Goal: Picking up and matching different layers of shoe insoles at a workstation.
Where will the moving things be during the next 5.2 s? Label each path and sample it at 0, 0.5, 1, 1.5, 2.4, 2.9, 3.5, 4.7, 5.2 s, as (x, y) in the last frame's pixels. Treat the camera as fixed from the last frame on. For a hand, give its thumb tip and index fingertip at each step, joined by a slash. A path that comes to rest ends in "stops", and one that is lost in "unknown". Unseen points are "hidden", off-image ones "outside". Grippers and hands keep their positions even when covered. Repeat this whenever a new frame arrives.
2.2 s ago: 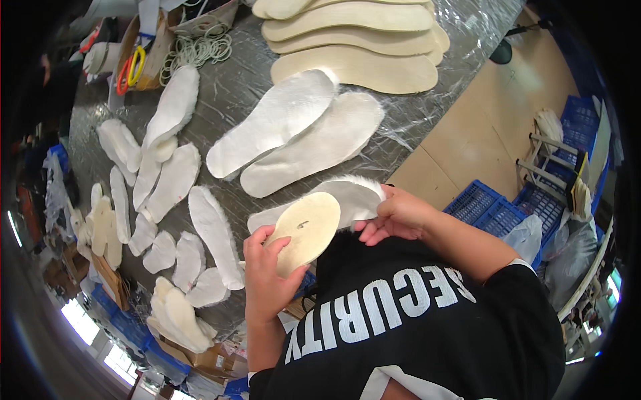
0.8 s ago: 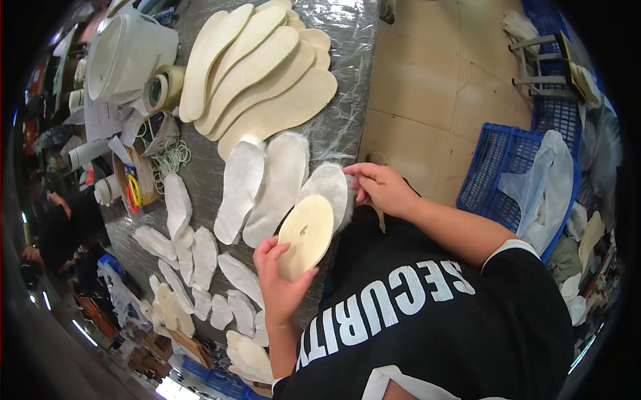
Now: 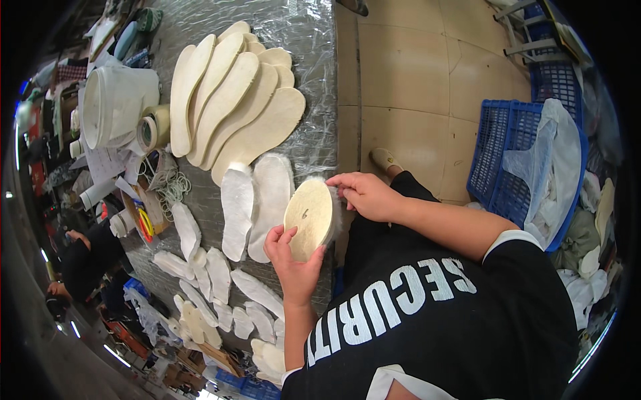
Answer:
beige foam insole marked 6: (307, 222) (308, 220) (313, 218) (316, 227) (307, 238) (308, 238) (309, 235) (314, 252) (323, 269)
white fleece insole: (335, 212) (335, 213) (336, 203) (302, 243) (305, 246) (298, 246) (298, 248) (312, 262) (311, 268)
left hand: (321, 250)/(293, 232) (325, 248)/(296, 228) (330, 243)/(301, 223) (302, 267)/(292, 266) (303, 262)/(307, 259) (302, 268)/(303, 264) (301, 272)/(301, 267) (318, 289)/(312, 285) (304, 292)/(306, 285)
right hand: (340, 192)/(326, 186) (341, 192)/(326, 186) (343, 190)/(331, 176) (339, 230)/(317, 214) (309, 261)/(305, 257) (301, 249)/(299, 246) (301, 245)/(300, 243) (322, 267)/(303, 259) (322, 276)/(308, 268)

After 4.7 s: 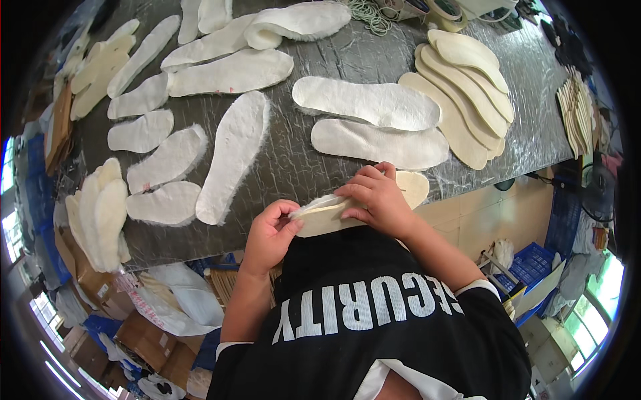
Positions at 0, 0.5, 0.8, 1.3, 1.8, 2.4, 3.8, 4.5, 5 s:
beige foam insole marked 6: (361, 205) (336, 220) (333, 220) (333, 228) (340, 229) (341, 230) (343, 228) (323, 218) (338, 215)
white fleece insole: (329, 201) (314, 201) (313, 200) (333, 218) (315, 231) (312, 235) (327, 221) (313, 236) (348, 233)
left hand: (302, 224)/(301, 214) (275, 206)/(283, 203) (273, 206)/(275, 203) (304, 223)/(304, 217) (301, 241)/(301, 239) (299, 244)/(302, 242) (321, 232)/(317, 225) (303, 201)/(308, 200) (315, 233)/(315, 220)
right hand: (343, 219)/(340, 194) (328, 223)/(326, 203) (325, 221)/(328, 204) (321, 237)/(325, 228) (321, 248)/(324, 236) (320, 245)/(323, 235) (332, 227)/(331, 215) (353, 234)/(319, 207) (355, 227)/(321, 219)

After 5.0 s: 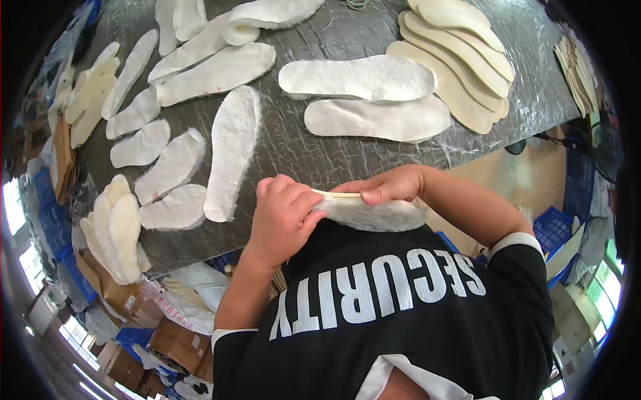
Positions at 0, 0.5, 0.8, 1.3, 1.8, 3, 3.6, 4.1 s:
beige foam insole marked 6: (343, 196) (347, 201) (345, 199) (345, 211) (347, 215) (351, 216) (351, 220) (339, 221)
white fleece insole: (356, 213) (361, 216) (365, 219) (349, 224) (351, 226) (363, 226) (350, 231) (340, 232)
left hand: (322, 217)/(319, 204) (327, 218)/(327, 214) (332, 230)/(333, 228) (324, 224)/(324, 216) (327, 227)/(327, 220) (338, 234)/(343, 229) (336, 224)/(335, 223) (313, 231)/(313, 226)
right hand: (361, 207)/(328, 202) (337, 202)/(332, 204) (342, 189)/(346, 191) (354, 232)/(342, 220) (370, 234)/(336, 213) (353, 213)/(353, 216) (358, 245)/(352, 222) (366, 234)/(349, 219)

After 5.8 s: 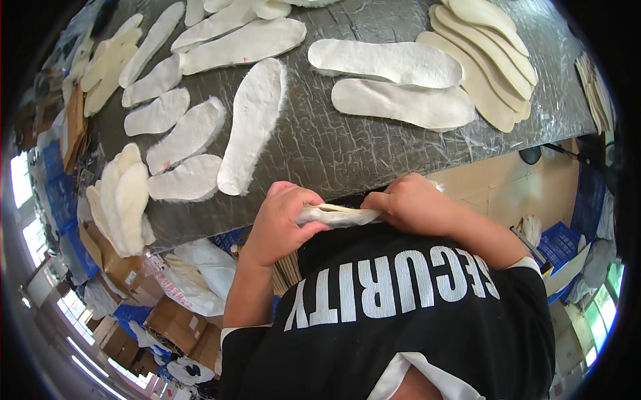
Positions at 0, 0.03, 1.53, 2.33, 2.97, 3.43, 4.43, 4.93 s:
beige foam insole marked 6: (346, 209) (346, 209) (361, 198) (376, 201) (381, 206) (386, 204) (358, 204) (353, 208)
white fleece insole: (344, 218) (344, 218) (365, 188) (363, 192) (360, 193) (363, 190) (357, 198) (353, 200)
left hand: (323, 229)/(315, 207) (323, 230)/(316, 208) (331, 204)/(327, 200) (336, 201)/(337, 199) (344, 200)/(340, 195) (343, 201)/(341, 198) (343, 207)/(341, 204) (341, 218)/(337, 202)
right hand: (381, 216)/(373, 209) (381, 217)/(373, 209) (358, 173)/(340, 177) (347, 192)/(351, 188) (352, 196)/(351, 188) (367, 201)/(365, 184) (368, 209)/(370, 200) (370, 208)/(373, 202)

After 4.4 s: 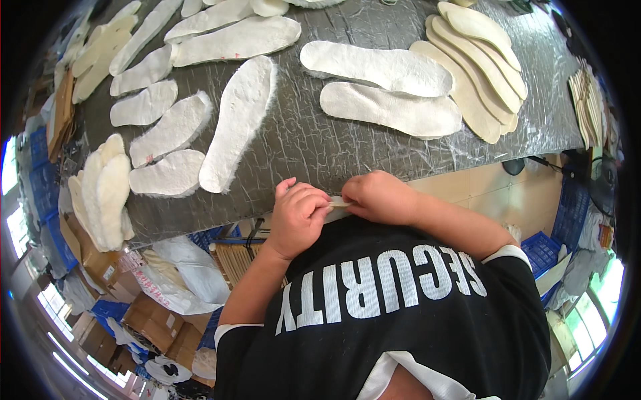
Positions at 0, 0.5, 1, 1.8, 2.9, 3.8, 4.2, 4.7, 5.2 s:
beige foam insole marked 6: (340, 207) (335, 211) (327, 219) (326, 172) (173, 186) hidden hidden hidden hidden
white fleece insole: (340, 201) (335, 203) (334, 206) hidden (163, 174) (113, 197) stops
white fleece insole: (238, 123) (238, 123) (238, 123) (238, 123) (238, 123) (275, 142) (292, 170) (307, 170) (307, 170)
beige foam insole marked 6: (482, 27) (482, 27) (482, 27) (482, 27) (482, 27) (482, 27) (482, 27) (482, 27) (511, 21)
beige foam insole: (484, 39) (484, 39) (484, 39) (484, 39) (484, 39) (484, 39) (484, 39) (484, 39) (513, 30)
left hand: (325, 209)/(323, 206) (322, 220)/(319, 204) (319, 221)/(311, 210) (329, 197)/(307, 156) (185, 213)/(159, 196) (272, 131)/(272, 110) (295, 134)/(299, 129) (452, 65)/(456, 55) outside
right hand: (350, 213)/(352, 204) (352, 212)/(355, 206) (344, 212)/(344, 203) (330, 198)/(314, 144) (369, 161)/(362, 132) (387, 142)/(387, 135) (413, 141)/(417, 136) (494, 85)/(510, 80) (467, 74)/(481, 67)

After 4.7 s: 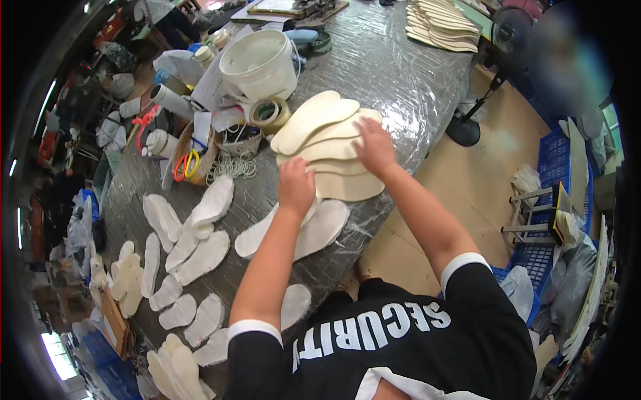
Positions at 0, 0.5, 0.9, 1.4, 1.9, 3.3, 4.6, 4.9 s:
white fleece insole: (283, 312) (283, 312) (283, 312) (283, 312) (283, 312) (303, 314) stops
beige foam insole marked 6: (303, 116) (305, 94) (301, 145) (241, 160) (277, 289) (282, 311) (281, 314) (278, 321)
beige foam insole: (317, 122) (310, 100) (305, 154) (337, 134) (323, 150) hidden hidden hidden
left hand: (311, 173)/(307, 164) (264, 120)/(268, 117) (267, 178)/(271, 168) (217, 201)/(220, 188) (250, 326)/(248, 304) (275, 345)/(264, 317) (274, 350)/(264, 321) (270, 352)/(264, 326)
right hand: (352, 143)/(357, 123) (329, 163)/(336, 141) (326, 132)/(316, 141) (350, 122)/(350, 121) (299, 244)/(291, 244) (311, 301)/(304, 295) unknown

